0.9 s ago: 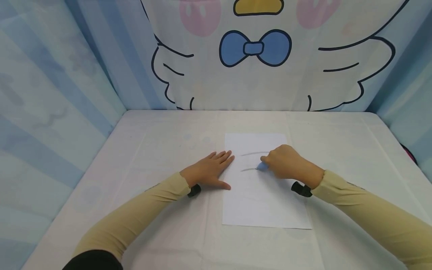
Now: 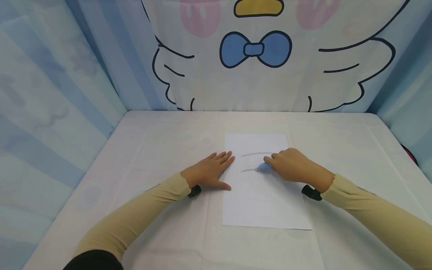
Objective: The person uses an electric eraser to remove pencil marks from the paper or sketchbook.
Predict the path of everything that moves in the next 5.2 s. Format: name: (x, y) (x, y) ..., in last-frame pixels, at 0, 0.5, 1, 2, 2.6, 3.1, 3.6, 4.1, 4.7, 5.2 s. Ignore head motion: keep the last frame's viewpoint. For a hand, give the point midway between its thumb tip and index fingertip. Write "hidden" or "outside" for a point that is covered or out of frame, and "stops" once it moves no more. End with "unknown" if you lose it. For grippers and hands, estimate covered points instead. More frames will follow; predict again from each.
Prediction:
light blue electric eraser: (265, 167) (270, 163) (267, 160) (263, 161) (265, 160) (264, 160) (256, 162) (249, 164) stops
right hand: (272, 166) (273, 161) (269, 158) (266, 159) (267, 160) (266, 159) (258, 160) (251, 162) stops

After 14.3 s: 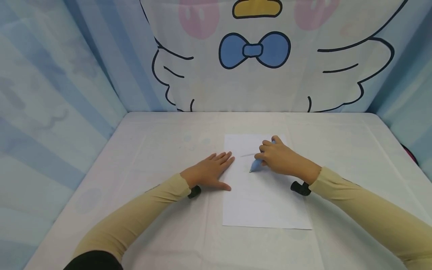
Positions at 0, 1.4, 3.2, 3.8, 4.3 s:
light blue electric eraser: (257, 164) (261, 161) (261, 162) (263, 163) (268, 158)
right hand: (260, 160) (264, 158) (265, 159) (266, 160) (272, 157)

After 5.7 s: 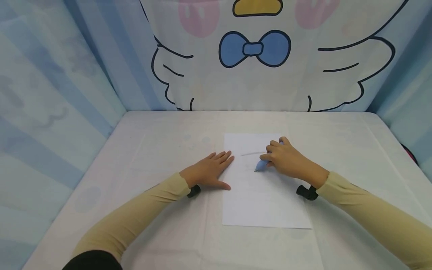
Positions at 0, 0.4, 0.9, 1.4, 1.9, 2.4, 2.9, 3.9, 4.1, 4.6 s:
light blue electric eraser: (263, 164) (264, 157) (285, 145) (291, 147) (286, 146) (286, 147) (286, 147) stops
right hand: (266, 160) (266, 156) (285, 147) (292, 148) (287, 147) (286, 148) stops

